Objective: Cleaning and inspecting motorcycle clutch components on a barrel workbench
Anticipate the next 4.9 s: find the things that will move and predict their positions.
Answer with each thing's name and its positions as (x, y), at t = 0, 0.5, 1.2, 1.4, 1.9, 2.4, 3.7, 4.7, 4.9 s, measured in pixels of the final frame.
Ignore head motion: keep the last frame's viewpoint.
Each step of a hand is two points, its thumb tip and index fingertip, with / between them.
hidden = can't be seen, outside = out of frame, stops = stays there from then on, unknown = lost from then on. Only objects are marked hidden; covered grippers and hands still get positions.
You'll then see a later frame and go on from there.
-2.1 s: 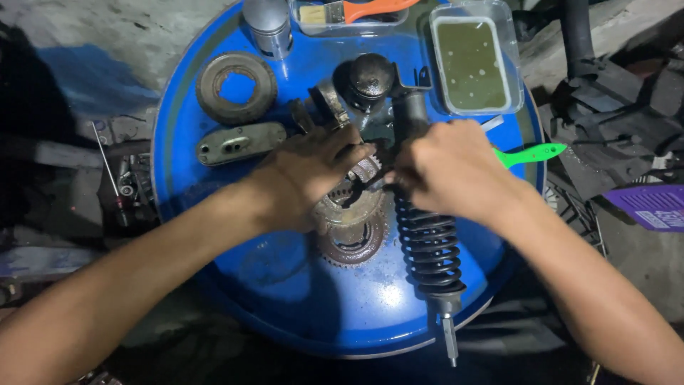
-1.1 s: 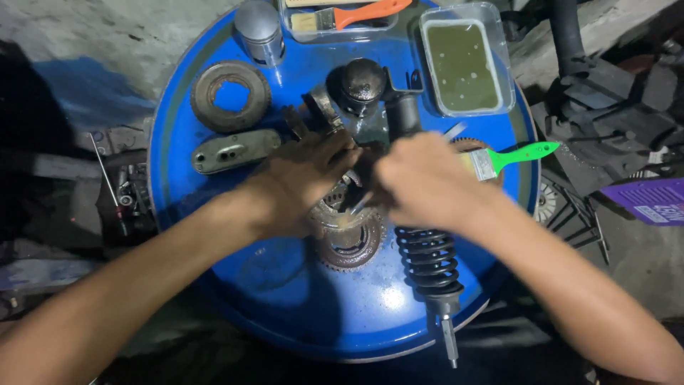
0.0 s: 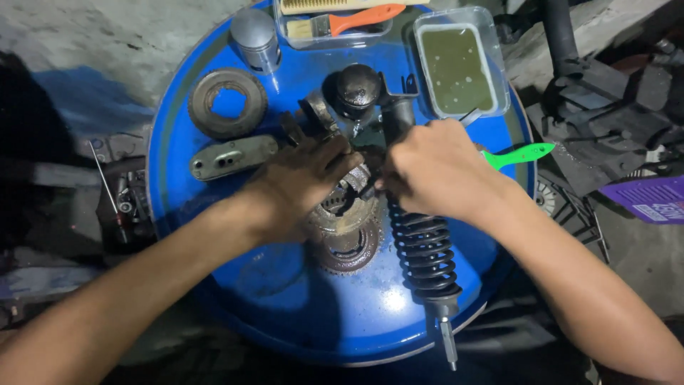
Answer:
small black scrubbing brush: (421, 154) (387, 188) (502, 63) (502, 66) (497, 75) (511, 98) (413, 155) (400, 163) (402, 165)
left hand: (312, 242)/(355, 163) (312, 245)/(358, 159) (314, 204)/(368, 161) (315, 213)/(363, 160) (358, 246)/(358, 151) (323, 203)/(372, 158) (330, 216)/(362, 164) (322, 233)/(358, 154) (331, 225)/(359, 160)
right hand: (400, 190)/(410, 181) (376, 222)/(375, 213) (506, 76)/(501, 68) (516, 85)/(531, 72) (492, 88)/(507, 72) (499, 108)/(494, 108) (387, 187)/(403, 192) (395, 197)/(393, 200) (399, 193)/(395, 203)

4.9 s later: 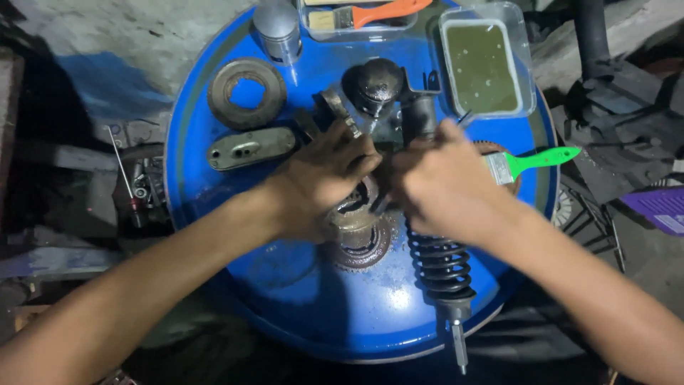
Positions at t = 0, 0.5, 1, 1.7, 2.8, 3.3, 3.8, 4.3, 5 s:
small black scrubbing brush: (422, 163) (410, 175) (407, 173) (400, 180) (430, 161) (408, 181) (430, 153) (414, 178) (452, 156)
left hand: (346, 220)/(378, 156) (337, 231)/(384, 151) (350, 229)/(379, 150) (364, 214)/(379, 154) (329, 233)/(380, 152) (332, 231)/(382, 153) (350, 225)/(381, 151) (344, 234)/(383, 147) (359, 244)/(356, 132)
right hand: (417, 191)/(413, 201) (404, 209)/(397, 219) (382, 203)/(390, 210) (368, 205)/(388, 213) (421, 186)/(413, 202) (387, 206)/(393, 222) (426, 201)/(422, 182) (387, 209)/(399, 206) (431, 189)/(428, 178)

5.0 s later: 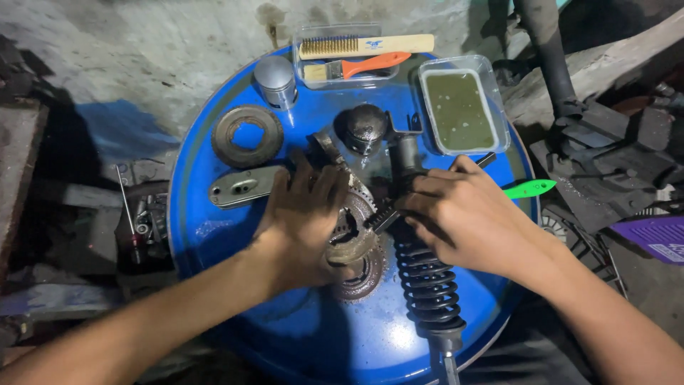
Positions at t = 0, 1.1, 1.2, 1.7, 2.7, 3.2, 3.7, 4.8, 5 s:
small black scrubbing brush: (431, 192) (417, 201) (414, 205) (409, 209) (404, 194) (392, 208) (400, 197) (406, 189) (385, 211)
left hand: (350, 277)/(345, 172) (346, 273)/(353, 182) (348, 271)/(354, 183) (343, 277)/(362, 186) (361, 278)/(357, 185) (348, 271)/(359, 185) (332, 265)/(355, 185) (311, 257)/(360, 184) (319, 258)/(360, 185)
right hand: (414, 223)/(411, 213) (397, 235)/(394, 227) (397, 237)/(391, 230) (390, 240)/(395, 234) (387, 223)/(394, 232) (372, 241)/(379, 251) (377, 224)/(391, 229) (371, 225)/(392, 226) (360, 244)/(378, 254)

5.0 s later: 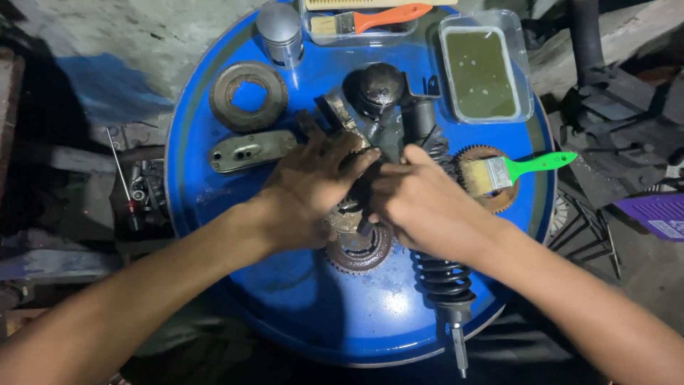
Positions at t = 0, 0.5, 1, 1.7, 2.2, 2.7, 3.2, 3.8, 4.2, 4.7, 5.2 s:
small black scrubbing brush: (401, 179) (438, 154) (423, 162) (433, 157) (402, 184) (423, 166) (428, 162) (423, 164) (427, 164) (428, 165) (405, 187)
left hand: (327, 227)/(374, 150) (335, 245)/(375, 152) (344, 241)/(371, 148) (341, 242)/(373, 150) (345, 241)/(371, 150) (342, 240)/(373, 149) (350, 238)/(374, 151) (344, 239)/(374, 152) stops
right hand: (373, 213)/(393, 224) (398, 188)/(420, 188) (383, 199)/(402, 203) (393, 192)/(407, 191) (380, 219)/(388, 234) (417, 196)/(412, 214) (410, 189)/(416, 203) (399, 192)/(400, 207) (420, 186)/(408, 210) (403, 193)/(415, 199) (375, 214)/(384, 221)

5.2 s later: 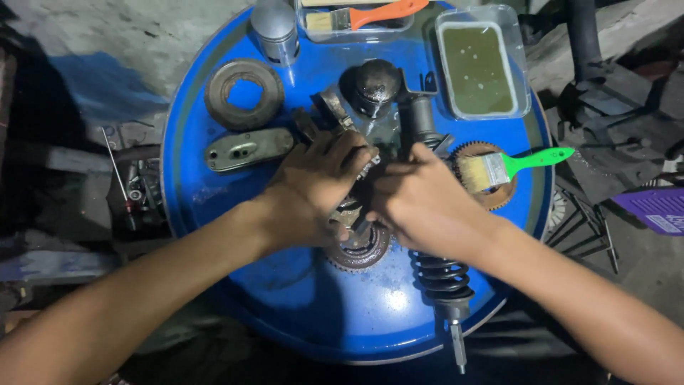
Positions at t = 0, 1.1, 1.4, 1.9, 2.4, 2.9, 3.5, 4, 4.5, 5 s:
small black scrubbing brush: (403, 184) (405, 181) (404, 181) (410, 175) (428, 153) (404, 183) (429, 151) (402, 176) (397, 179) (399, 171)
left hand: (344, 238)/(371, 153) (345, 235)/(370, 151) (354, 241)/(372, 150) (345, 236)/(374, 152) (344, 236)/(376, 150) (342, 235)/(373, 155) (342, 237)/(375, 152) (341, 232)/(373, 148) (330, 240)/(371, 155) (328, 236)/(372, 150)
right hand: (374, 212)/(382, 219) (372, 210)/(387, 212) (378, 207)/(391, 214) (381, 206)/(393, 207) (395, 182)/(408, 178) (380, 215)/(384, 218) (405, 181)/(412, 180) (367, 212)/(384, 209) (363, 212)/(379, 210) (373, 200)/(379, 201)

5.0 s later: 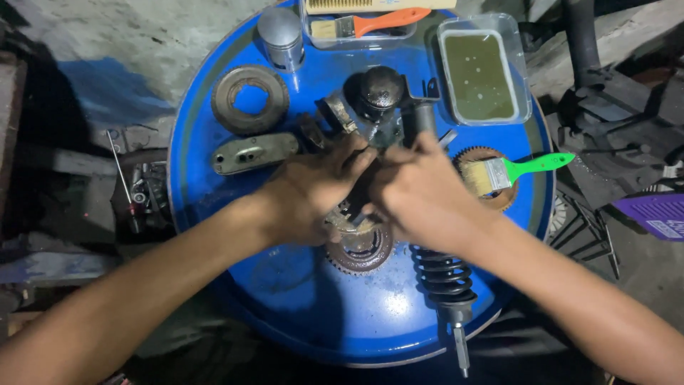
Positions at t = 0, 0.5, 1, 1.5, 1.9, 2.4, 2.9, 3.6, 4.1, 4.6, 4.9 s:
small black scrubbing brush: (403, 178) (400, 198) (427, 170) (410, 183) (404, 213) (423, 206) (408, 202) (397, 215) (413, 198) (490, 87) (517, 88)
left hand: (333, 241)/(376, 156) (333, 241)/(371, 159) (331, 240)/(368, 160) (334, 239)/(373, 161) (331, 241)/(373, 157) (333, 239)/(373, 156) (331, 237)/(373, 154) (332, 239)/(375, 155) (331, 241)/(372, 161) (333, 240)/(377, 149) (348, 246)/(376, 146)
right hand: (377, 205)/(383, 207) (389, 225)/(386, 222) (412, 212)/(411, 199) (399, 228)/(397, 218) (389, 247)/(386, 239) (403, 241)/(403, 230) (398, 235)/(398, 230) (379, 244)/(378, 243) (406, 239)/(403, 227) (499, 120)/(470, 88) (528, 97)/(505, 78)

